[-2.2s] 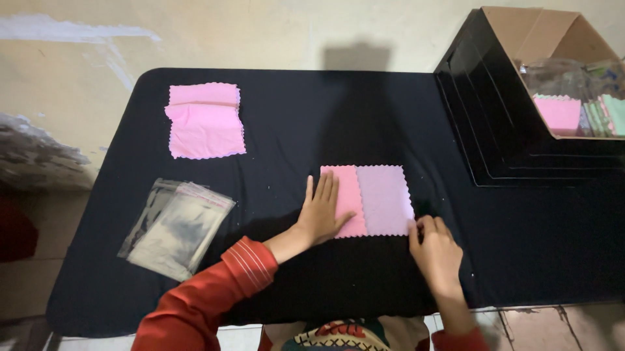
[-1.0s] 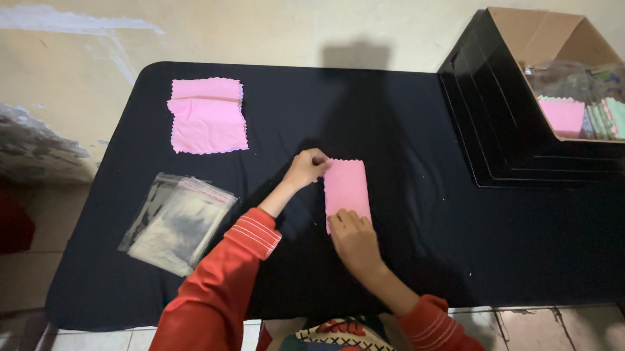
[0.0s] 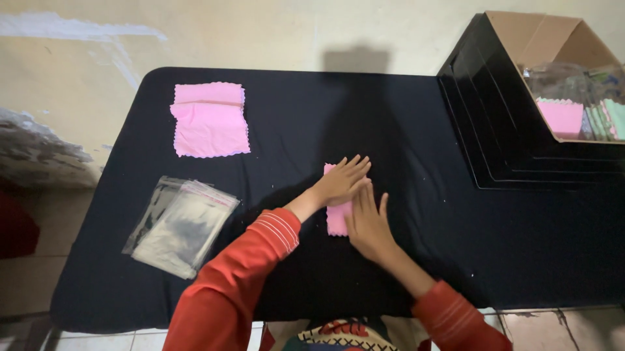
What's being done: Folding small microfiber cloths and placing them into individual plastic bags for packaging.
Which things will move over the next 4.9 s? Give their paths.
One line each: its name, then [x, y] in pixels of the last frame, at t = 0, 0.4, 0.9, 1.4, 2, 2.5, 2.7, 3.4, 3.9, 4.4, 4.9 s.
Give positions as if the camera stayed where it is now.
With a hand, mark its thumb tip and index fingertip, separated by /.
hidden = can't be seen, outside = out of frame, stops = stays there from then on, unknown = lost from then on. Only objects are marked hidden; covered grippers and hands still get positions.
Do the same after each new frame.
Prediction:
pink microfiber cloth: [346, 202] [348, 201] [350, 201] [347, 199] [348, 200] [345, 199] [340, 211] [342, 194] [340, 194] [333, 191] [339, 192]
left hand: [368, 181]/[372, 165] [367, 186]/[371, 164] [348, 189]/[341, 167] [349, 244]/[349, 207] [331, 231]/[331, 227] [332, 212]/[330, 211] [326, 258]/[330, 220] [330, 180]/[327, 188] [324, 180]/[321, 187] [329, 175]/[321, 180] [350, 201]/[342, 172]
right hand: [347, 213]/[353, 187] [354, 268]/[359, 233] [348, 195]/[346, 169] [351, 228]/[350, 201] [370, 247]/[364, 213] [358, 233]/[348, 218] [356, 243]/[341, 230] [357, 190]/[353, 191] [353, 185]/[359, 183] [328, 204]/[334, 177] [333, 209]/[343, 175]

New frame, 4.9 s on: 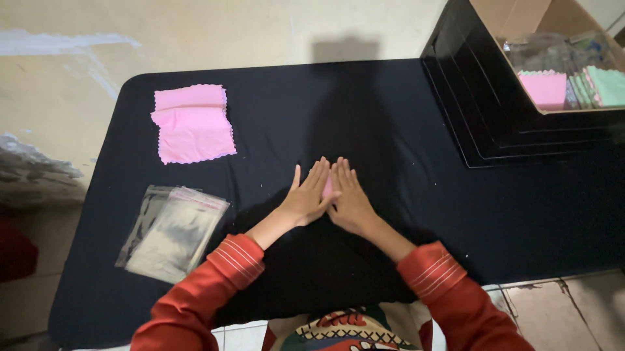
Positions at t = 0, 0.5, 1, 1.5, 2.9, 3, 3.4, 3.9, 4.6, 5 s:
pink microfiber cloth: [329, 185] [333, 187] [332, 189] [352, 196] [332, 185] stops
clear plastic bag: hidden hidden hidden hidden hidden hidden [181, 230] [186, 225] [187, 218] [164, 205]
left hand: [340, 194]/[330, 165] [339, 196]/[330, 169] [340, 177]/[336, 166] [342, 200]/[353, 187] [328, 187]/[320, 155] [299, 186]/[295, 162] [194, 217]/[160, 199] [177, 205]/[170, 196] [181, 198]/[179, 185] [165, 189]/[158, 183]
right hand: [325, 203]/[332, 168] [340, 201]/[342, 167] [365, 162]/[361, 147] [352, 170]/[340, 159] [363, 170]/[370, 147] [368, 167]/[382, 140] [392, 144]/[403, 121] [375, 154]/[382, 134] [370, 153]/[371, 134] [362, 158]/[361, 140]

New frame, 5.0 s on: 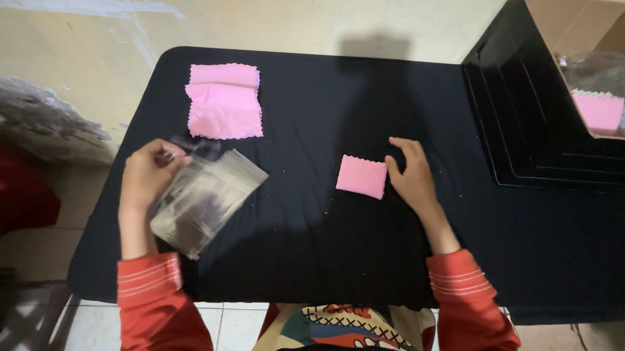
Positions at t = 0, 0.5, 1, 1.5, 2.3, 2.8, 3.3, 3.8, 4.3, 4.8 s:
pink microfiber cloth: [361, 176] [361, 176] [361, 176] [363, 175] [359, 180] [410, 121] [379, 142] [375, 155] [377, 161] [370, 167]
clear plastic bag: [187, 175] [324, 156] [334, 166] [334, 175] [344, 196] [351, 205] [350, 199] [343, 194] [343, 192] [341, 197]
left hand: [191, 161]/[185, 154] [318, 150]/[309, 134] [315, 150]/[341, 151] [329, 159]/[340, 159] [343, 179]/[355, 182] [353, 192]/[362, 193] [350, 190]/[360, 189] [343, 184]/[356, 183] [342, 184]/[356, 174] [341, 193]/[358, 175]
right hand: [389, 158]/[390, 139] [336, 172]/[335, 140] [343, 168]/[344, 162] [368, 158]/[370, 152] [358, 176]/[366, 170] [409, 126]/[429, 104] [383, 149]/[398, 119] [380, 164]/[387, 131] [377, 168]/[381, 136] [370, 173]/[371, 140]

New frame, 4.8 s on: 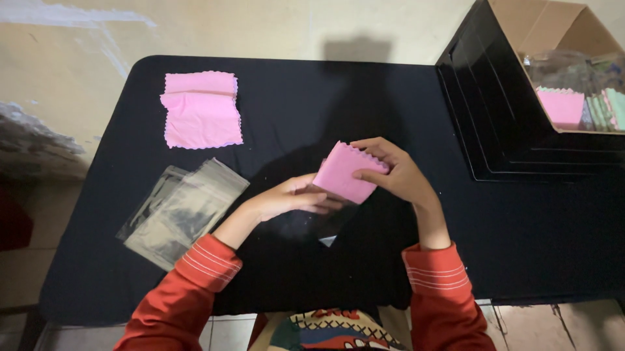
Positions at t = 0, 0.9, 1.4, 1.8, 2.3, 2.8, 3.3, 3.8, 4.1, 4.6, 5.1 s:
pink microfiber cloth: [350, 173] [340, 179] [336, 184] [333, 194] [326, 180] [332, 157] [333, 156] [340, 166] [337, 172] [332, 176] [321, 171]
clear plastic bag: [326, 202] [327, 200] [330, 196] [331, 195] [327, 178] [334, 152] [336, 151] [341, 160] [339, 164] [332, 164] [323, 155]
left hand: [325, 198]/[342, 178] [328, 186]/[337, 173] [325, 185]/[334, 173] [325, 185]/[337, 173] [317, 171]/[327, 157] [312, 164]/[315, 135] [313, 162]/[319, 146] [321, 174]/[329, 158] [322, 172]/[332, 157] [320, 168]/[330, 154] [302, 150]/[313, 141]
right hand: [353, 177]/[352, 144] [350, 171]/[349, 159] [344, 179]/[342, 173] [340, 184]/[339, 180] [352, 173]/[351, 147] [347, 161]/[351, 142] [349, 165]/[348, 144] [354, 169]/[355, 163] [346, 172]/[347, 167] [332, 173]/[337, 167] [346, 162]/[347, 146]

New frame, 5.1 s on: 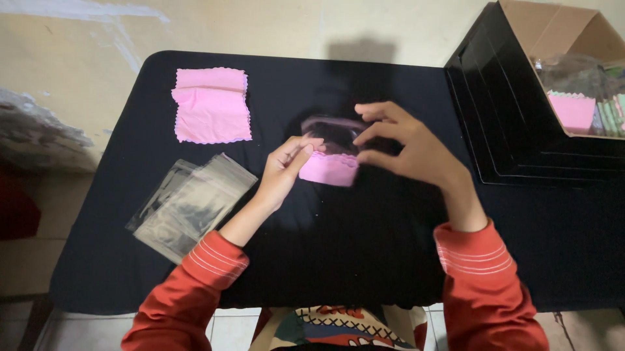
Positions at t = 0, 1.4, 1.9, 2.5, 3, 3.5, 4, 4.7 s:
pink microfiber cloth: [329, 169] [350, 178] [348, 184] [345, 184] [349, 184] [347, 186] [344, 184] [342, 170]
clear plastic bag: [331, 153] [352, 158] [348, 170] [348, 170] [348, 171] [347, 173] [343, 171] [342, 157]
left hand: [310, 148]/[321, 140] [327, 164]/[330, 150] [343, 191]/[341, 164] [356, 201]/[345, 170] [333, 162]/[335, 161] [326, 159]/[329, 164] [303, 137]/[321, 162] [285, 136]/[293, 136]
right hand: [355, 161]/[355, 145] [374, 143]/[373, 142] [357, 186]/[355, 163] [352, 193]/[345, 172] [379, 151]/[358, 160] [388, 148]/[370, 156] [367, 182]/[368, 187] [331, 208]/[330, 195]

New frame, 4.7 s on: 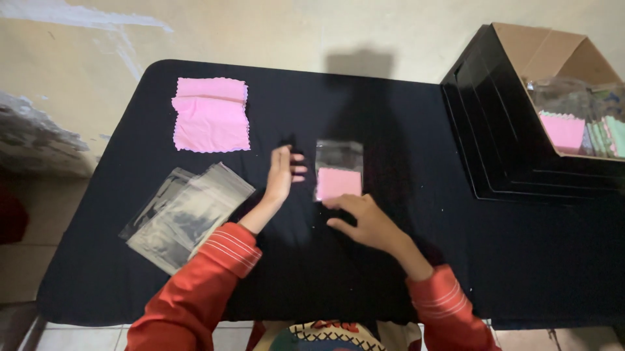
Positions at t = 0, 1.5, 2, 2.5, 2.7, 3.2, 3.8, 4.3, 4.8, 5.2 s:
pink microfiber cloth: [339, 184] [438, 136] [569, 126] [557, 135] [548, 130] [567, 135] stops
clear plastic bag: [339, 172] [426, 121] [571, 107] [564, 114] [555, 111] [555, 115] [571, 120] stops
pink microfiber cloth: [211, 115] [211, 115] [211, 115] [211, 115] [211, 115] [209, 114] [211, 113] [212, 113] [218, 76] [297, 97]
left hand: [282, 148]/[290, 148] [321, 183]/[320, 179] [325, 192]/[326, 184] [327, 193]/[327, 183] [323, 183]/[322, 174] [249, 149]/[237, 139] [241, 144]/[229, 138] [236, 136]/[228, 128] [191, 35]/[196, 38] [301, 46]/[299, 46]
right hand: [327, 221]/[326, 208] [455, 143]/[465, 131] outside [552, 147]/[554, 137] [556, 151]/[548, 139] [578, 100]/[566, 88] [382, 194]/[379, 190] [380, 196]/[376, 191] [375, 179]/[369, 171] [343, 151]/[367, 93]

